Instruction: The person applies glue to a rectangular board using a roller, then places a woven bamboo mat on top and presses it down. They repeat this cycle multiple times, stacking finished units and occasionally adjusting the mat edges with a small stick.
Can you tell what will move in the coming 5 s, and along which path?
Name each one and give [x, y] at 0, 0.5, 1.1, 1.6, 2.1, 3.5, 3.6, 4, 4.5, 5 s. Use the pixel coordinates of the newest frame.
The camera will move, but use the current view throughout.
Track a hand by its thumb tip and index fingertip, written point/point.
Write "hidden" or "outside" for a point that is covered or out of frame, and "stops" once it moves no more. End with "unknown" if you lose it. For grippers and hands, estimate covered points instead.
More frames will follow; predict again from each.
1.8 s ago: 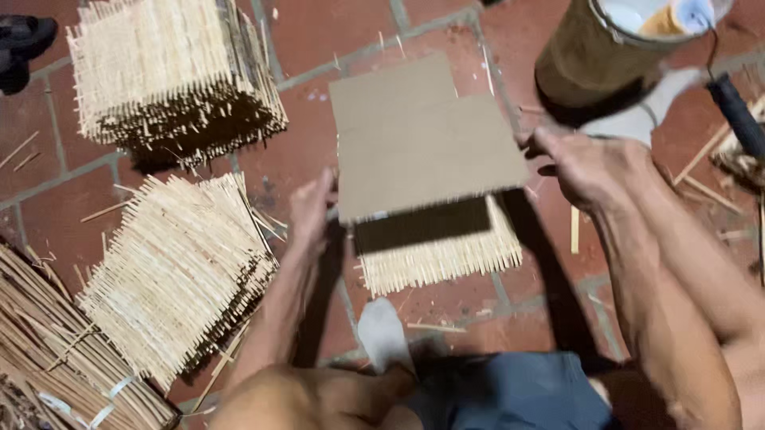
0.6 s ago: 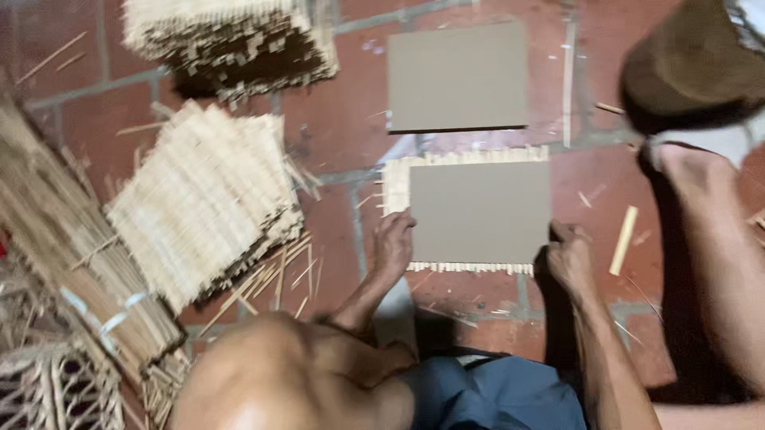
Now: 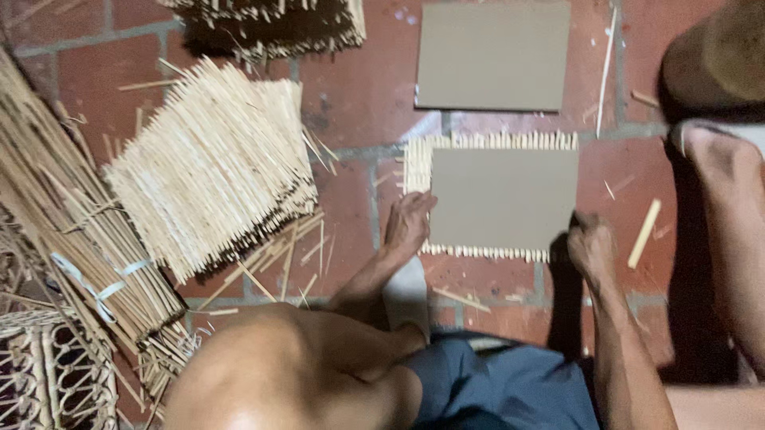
large woven bamboo mat: [490, 197] [490, 197] [490, 197] [490, 197] [481, 199] [464, 216] [465, 211] [453, 181] [479, 187] [461, 206]
left hand: [422, 209]/[433, 197] [414, 212]/[433, 193] [407, 212]/[430, 198] [416, 215]/[427, 203] [415, 220]/[429, 205] [383, 198]/[401, 186] [382, 196]/[399, 185] [369, 196]/[387, 185] [356, 181]/[377, 167] [381, 209]/[394, 199]
right hand: [578, 229]/[575, 205] [577, 228]/[574, 206] [608, 229]/[597, 213] [578, 226]/[576, 217] [565, 223]/[567, 220] [544, 282]/[534, 269] [550, 273]/[537, 260] [613, 258]/[628, 239] [582, 233]/[589, 213] [548, 222]/[552, 204]

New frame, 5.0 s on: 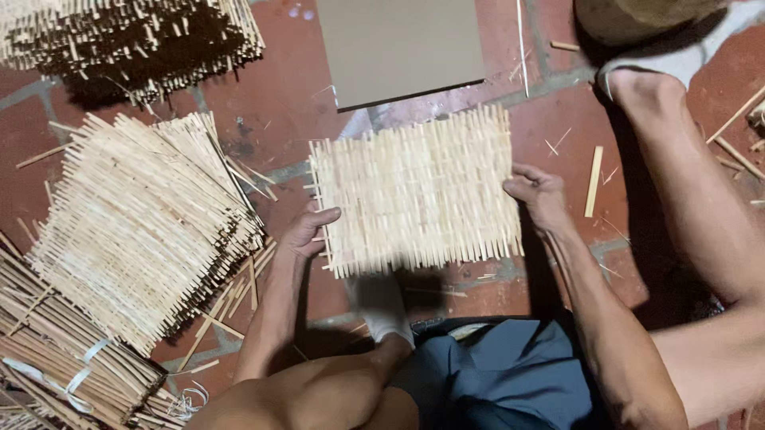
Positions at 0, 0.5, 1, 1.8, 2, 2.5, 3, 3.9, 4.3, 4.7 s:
large woven bamboo mat: [416, 191] [399, 195] [402, 197] [429, 194] [437, 189] [455, 191] [237, 48] outside outside outside
left hand: [337, 214]/[349, 199] [323, 235]/[331, 212] [326, 243]/[336, 223] [352, 239]/[359, 221] [355, 233]/[362, 215] [355, 216]/[365, 204] [89, 105]/[94, 68] outside outside outside
right hand: [505, 184]/[505, 165] [496, 195]/[492, 174] [504, 204]/[510, 177] [539, 197]/[549, 175] [546, 194]/[554, 173] [560, 185]/[558, 175] [360, 10]/outside outside outside outside

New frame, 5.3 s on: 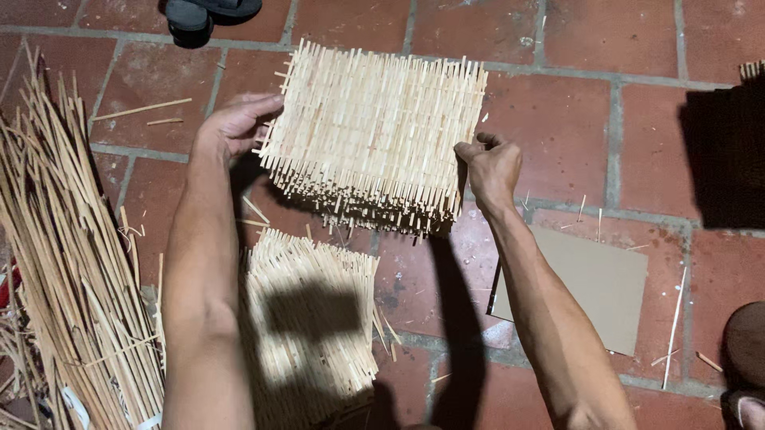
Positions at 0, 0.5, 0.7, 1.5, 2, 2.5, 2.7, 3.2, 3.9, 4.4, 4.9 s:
large woven bamboo mat: [373, 128] [375, 129] [376, 132] [378, 158] stops
small woven bamboo mat: [290, 334] [290, 334] [290, 334] [290, 334] [290, 334] [290, 334] [290, 334] outside [249, 389] [243, 363] [207, 383]
left hand: [290, 94]/[296, 97] [408, 165]/[399, 109] [409, 167]/[400, 108] [473, 356]/[467, 348] [442, 379]/[430, 380] [324, 351]/[308, 340] [204, 382]/[184, 375] [180, 395]/[160, 379] [216, 374]/[209, 369] [210, 371]/[210, 361] [170, 385]/[169, 373]
right hand: [461, 148]/[479, 137] [463, 148]/[482, 135] [463, 148]/[486, 119] outside outside outside [625, 419]/[627, 412] [619, 421]/[625, 417] [402, 350]/[400, 332] [305, 339]/[305, 318] [265, 350]/[260, 329]

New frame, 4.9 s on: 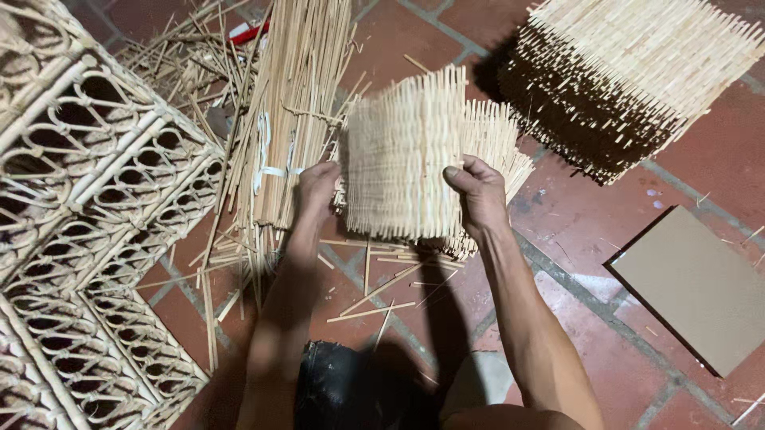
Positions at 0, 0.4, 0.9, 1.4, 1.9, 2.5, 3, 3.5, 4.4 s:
small woven bamboo mat: [403, 158] [516, 211] outside [577, 404] [583, 415] [583, 410] [581, 413] [582, 413] [587, 416]
left hand: [342, 162]/[341, 157] [399, 190]/[406, 181] [556, 342]/[564, 346] [537, 341]/[529, 318] [548, 416]/[566, 361] outside/[564, 378] outside outside outside
right hand: [447, 168]/[448, 153] [609, 286]/[617, 273] outside outside outside outside outside outside outside

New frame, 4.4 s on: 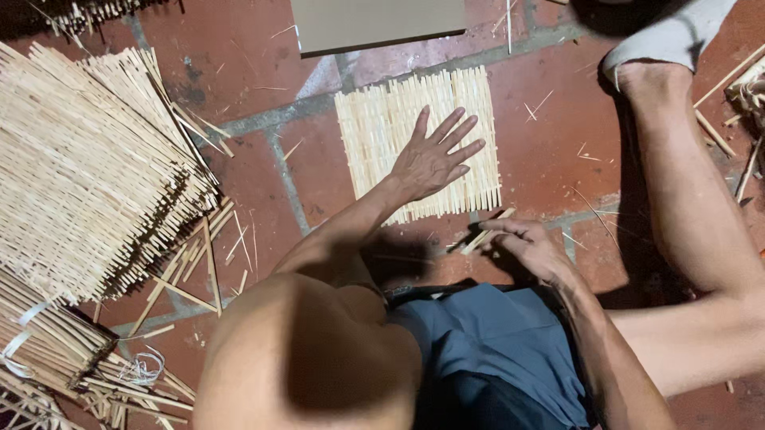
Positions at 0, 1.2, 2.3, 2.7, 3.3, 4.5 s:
small flat bamboo stick: [488, 232] [448, 223] [421, 227] [415, 225] [399, 231] [425, 225]
left hand: [467, 170]/[484, 140] [450, 172]/[465, 142] [431, 167]/[441, 132] stops
right hand: [499, 238]/[483, 227] [452, 239]/[456, 232] [428, 243]/[434, 236] [426, 243]/[427, 234] [412, 245]/[415, 237] [429, 237]/[437, 231]

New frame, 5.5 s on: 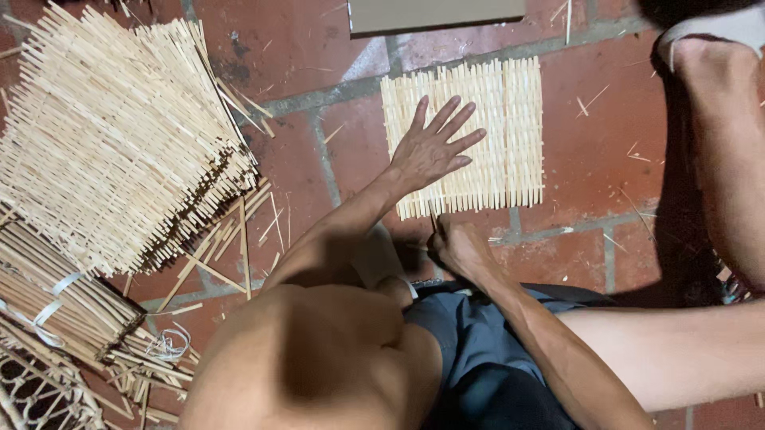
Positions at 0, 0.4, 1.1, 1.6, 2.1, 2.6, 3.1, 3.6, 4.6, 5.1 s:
small woven bamboo mat: [464, 139] [464, 140] [461, 140] [460, 142] [461, 142] [459, 141] [460, 163] [464, 163] stops
small flat bamboo stick: [434, 222] [482, 221] [490, 227] [510, 220] [525, 223] [529, 225] [571, 84] [549, 64] [498, 56] [492, 57]
left hand: [469, 162]/[484, 131] [489, 164]/[503, 131] [485, 169]/[502, 140] [483, 171]/[499, 143] [506, 178]/[521, 147] [504, 177]/[520, 147] [511, 222]/[532, 182] [515, 221]/[534, 180] [497, 211]/[508, 163] [498, 211]/[507, 162]
right hand: [439, 235]/[444, 232] [483, 239]/[486, 226] [489, 235]/[493, 231] [511, 237]/[513, 233] [524, 231]/[528, 225] [529, 236]/[530, 230] [571, 74]/[558, 91] [550, 54]/[545, 66] [498, 45]/[495, 43] [491, 53]/[485, 51]

